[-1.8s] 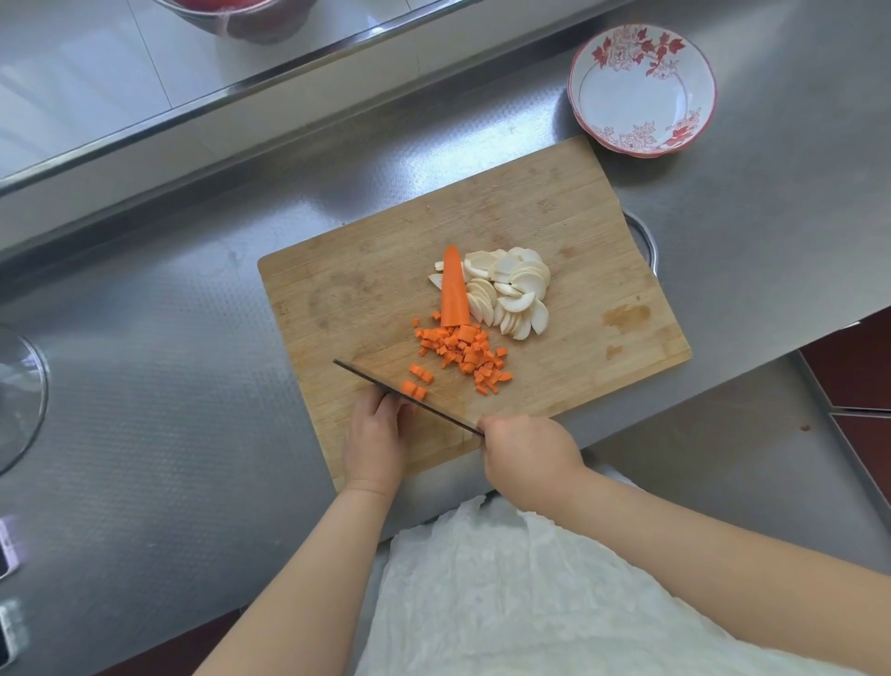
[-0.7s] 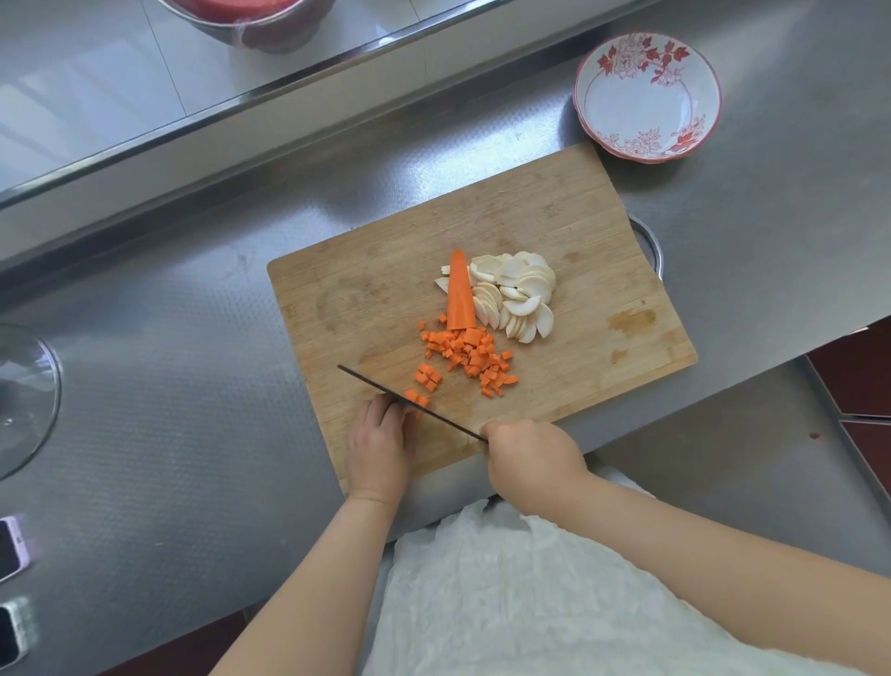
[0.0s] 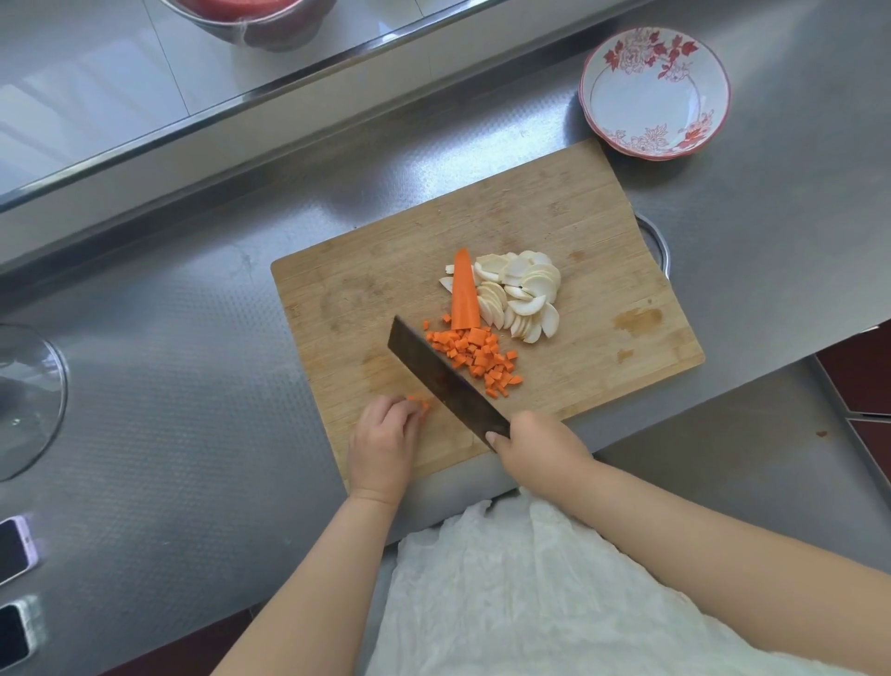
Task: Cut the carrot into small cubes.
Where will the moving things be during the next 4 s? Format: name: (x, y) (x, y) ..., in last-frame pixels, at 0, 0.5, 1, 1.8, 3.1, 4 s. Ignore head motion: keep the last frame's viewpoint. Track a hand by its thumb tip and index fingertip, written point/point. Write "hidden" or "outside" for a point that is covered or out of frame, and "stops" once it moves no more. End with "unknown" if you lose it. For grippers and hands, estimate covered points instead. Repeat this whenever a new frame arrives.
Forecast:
cleaver knife: (454, 389) (426, 411) (447, 396) (426, 425) stops
bunch of short carrot strips: (420, 404) (412, 406) (417, 413) (407, 416) (410, 420) (408, 430)
left hand: (421, 408)/(417, 412) (414, 413)/(410, 414) (417, 414)/(415, 416) (407, 424)/(405, 421) (403, 435)/(402, 432) (406, 432)/(402, 435)
right hand: (491, 430)/(511, 449) (504, 448)/(498, 452) (488, 438)/(504, 445) (496, 452)/(496, 459) (503, 462)/(495, 467) (483, 456)/(492, 464)

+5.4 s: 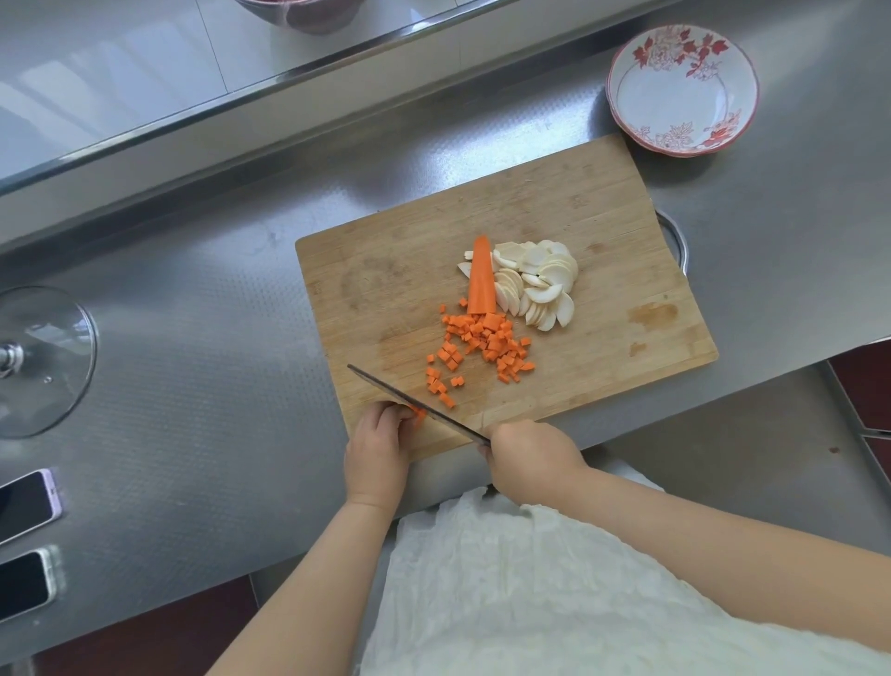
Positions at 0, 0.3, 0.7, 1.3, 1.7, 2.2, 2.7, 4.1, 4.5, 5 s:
cleaver knife: (429, 410) (430, 410) (438, 399) (427, 415) (427, 416) (421, 415) (419, 427) (490, 340) (492, 355) (490, 361)
bunch of short carrot strips: (416, 417) (416, 418) (412, 415) (411, 421) (412, 424) (408, 425) (404, 430) hidden hidden hidden
pile of diced carrot: (489, 342) (489, 342) (489, 342) (489, 342) (489, 342) (489, 342) (489, 342) (513, 329) (477, 322) (489, 333)
left hand: (415, 416)/(409, 420) (414, 416)/(408, 422) (414, 417)/(406, 418) (406, 423)/(404, 422) (406, 426)/(404, 425) (404, 430)/(397, 431) (400, 438)/(399, 433) (390, 369)/(396, 372) (398, 259)/(416, 262) (486, 305)/(486, 320)
right hand: (498, 446)/(496, 451) (501, 448)/(500, 451) (482, 432)/(493, 443) (490, 448)/(490, 455) (491, 450)/(494, 451) (474, 443)/(485, 453) (487, 458)/(488, 463) (519, 378)/(537, 396) (553, 364)/(544, 340) (550, 366)/(545, 345)

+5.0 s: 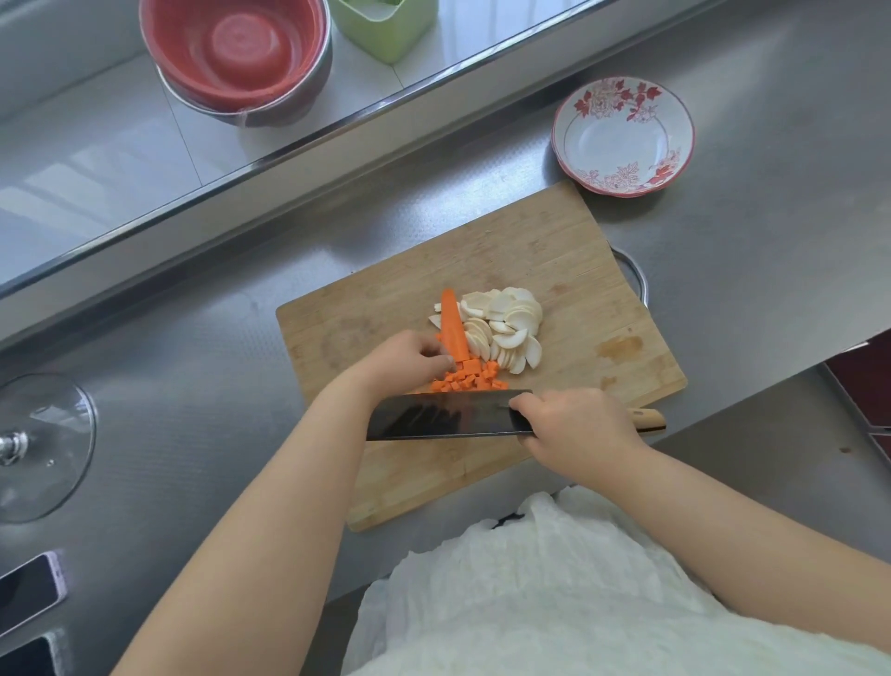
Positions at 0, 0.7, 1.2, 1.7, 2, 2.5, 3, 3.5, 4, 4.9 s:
cleaver knife: (459, 414) (464, 419) (443, 422) (441, 394) (433, 408) (418, 416) (415, 415) (415, 413) (441, 435) (424, 414)
long tapered carrot piece: (452, 328) (455, 315) (335, 337) (420, 420) (425, 427) (422, 425) (423, 421) (423, 419) (417, 427) (417, 427)
left hand: (452, 359)/(455, 372) (461, 317)/(447, 313) (338, 340)/(338, 329) (423, 438)/(414, 428) (417, 425)/(409, 425) (414, 419)/(407, 418) (414, 419)/(410, 418) (412, 422)/(408, 419) (461, 365)/(436, 396) (377, 397)/(378, 401)
right hand: (515, 414)/(511, 393) (511, 421)/(508, 405) (483, 446)/(486, 443) (475, 425)/(480, 433) (474, 437)/(478, 443) (476, 446)/(465, 449) (489, 448)/(475, 450) (490, 451)/(474, 455) (483, 448)/(473, 451) (473, 444)/(473, 449)

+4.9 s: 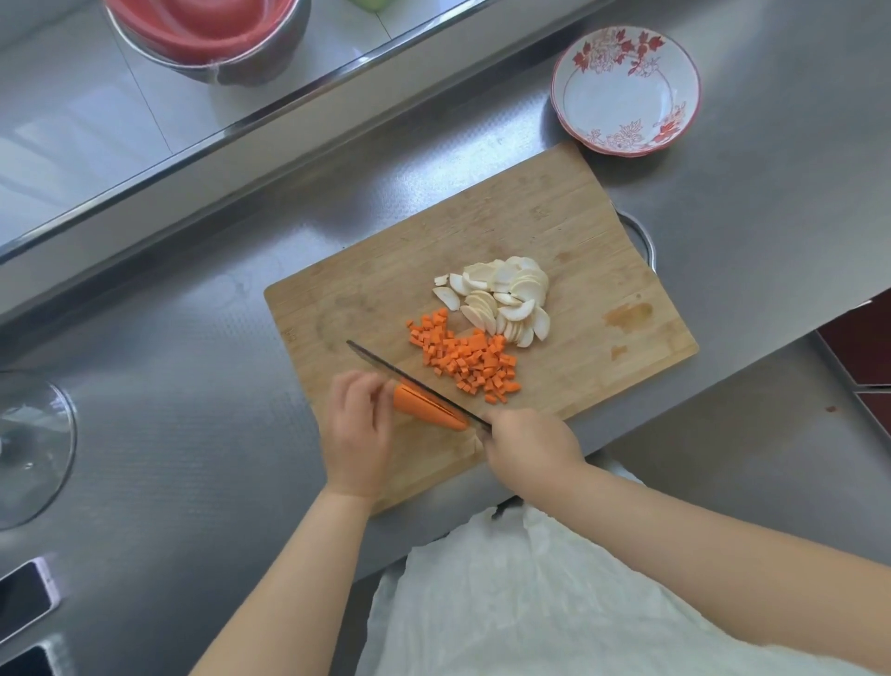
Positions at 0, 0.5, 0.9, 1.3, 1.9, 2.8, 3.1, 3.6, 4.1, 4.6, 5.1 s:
cleaver knife: (432, 393) (419, 412) (419, 413) (410, 405) (423, 411) (420, 404) (438, 380) (465, 350) (451, 382) (459, 397) (456, 413)
long tapered carrot piece: (427, 407) (425, 402) (425, 401) (421, 399) (419, 395) (426, 398) (422, 403) (414, 397) (413, 430) (408, 428) (401, 432)
left hand: (384, 378)/(384, 382) (406, 403)/(403, 411) (408, 406)/(404, 414) (408, 406)/(405, 411) (410, 409)/(407, 410) (403, 414)/(401, 412) (413, 410)/(392, 407) (434, 406)/(398, 398) (395, 446)/(403, 417) (445, 430)/(402, 412) (436, 436)/(403, 422)
right hand: (485, 422)/(484, 427) (494, 439)/(482, 438) (498, 442)/(482, 439) (498, 438)/(482, 435) (499, 441)/(481, 437) (471, 432)/(480, 438) (482, 415)/(486, 421) (506, 396)/(509, 412) (496, 416)/(506, 428) (507, 427)/(517, 440) (506, 431)/(516, 441)

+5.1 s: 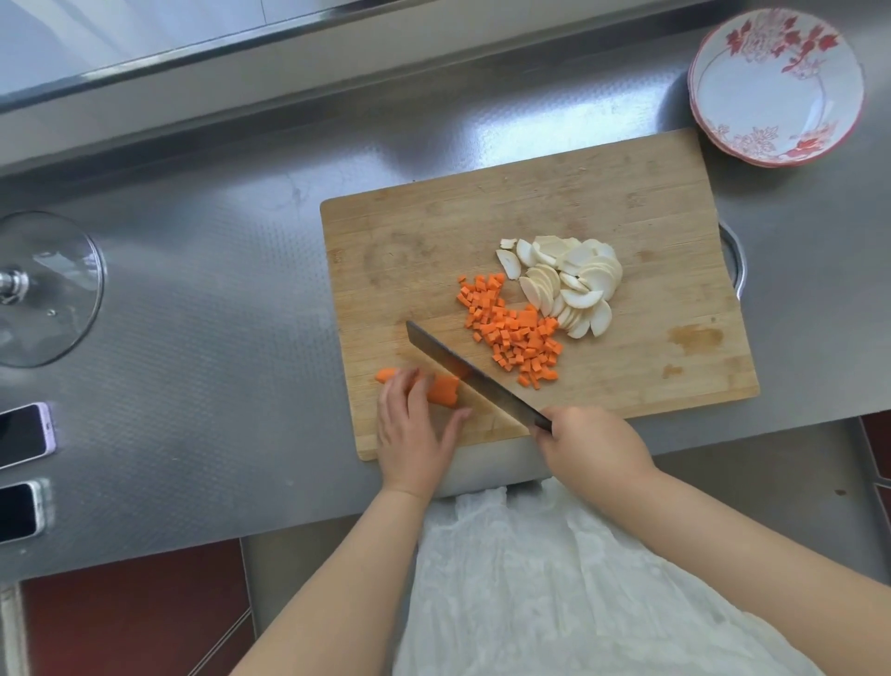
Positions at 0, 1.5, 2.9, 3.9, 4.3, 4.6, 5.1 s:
cleaver knife: (487, 385) (454, 388) (469, 394) (499, 363) (490, 361) (487, 369) (470, 377)
long tapered carrot piece: (433, 387) (427, 381) (427, 389) (436, 386) (451, 368) (448, 371) (453, 366)
left hand: (459, 402)/(428, 378) (442, 397)/(429, 385) (490, 346)/(445, 390) (439, 397)/(426, 374) (462, 381)/(441, 367) (461, 383)/(438, 368) (455, 372)/(449, 365)
right hand: (536, 418)/(542, 431) (566, 418)/(539, 413) (558, 422)/(541, 425) (539, 410)/(551, 428) (540, 408)/(541, 423) (547, 418)/(541, 425) (547, 433)/(535, 431)

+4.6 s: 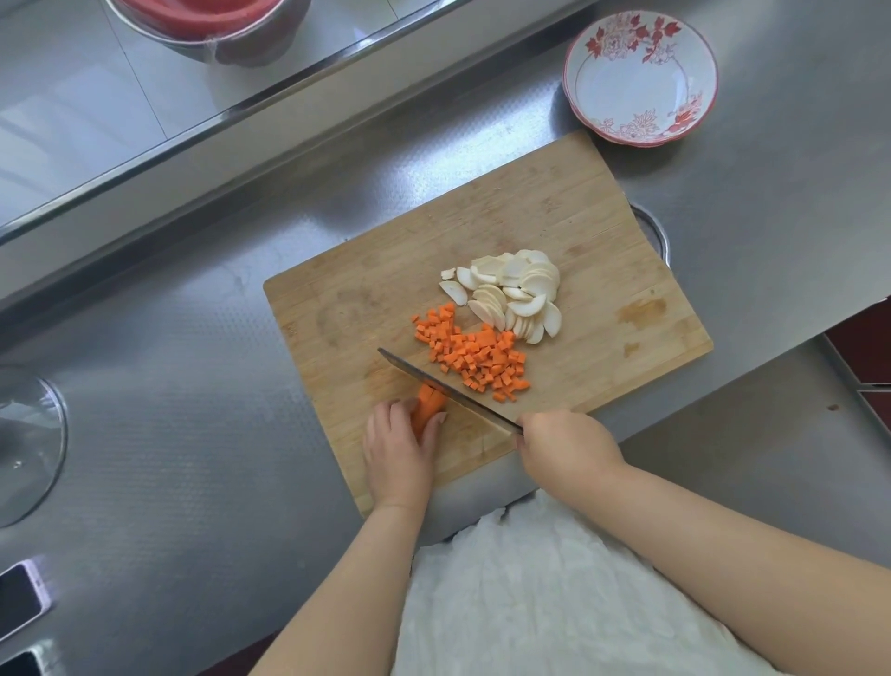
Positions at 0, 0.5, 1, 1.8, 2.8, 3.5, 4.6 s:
cleaver knife: (461, 397) (446, 410) (452, 400) (443, 410) (442, 415) (462, 392) (442, 406)
right hand: (528, 428)/(525, 435) (532, 443)/(520, 444) (526, 438)/(520, 440) (535, 448)/(519, 453) (529, 452)/(519, 461) (495, 436)/(516, 446) (501, 446)/(510, 458)

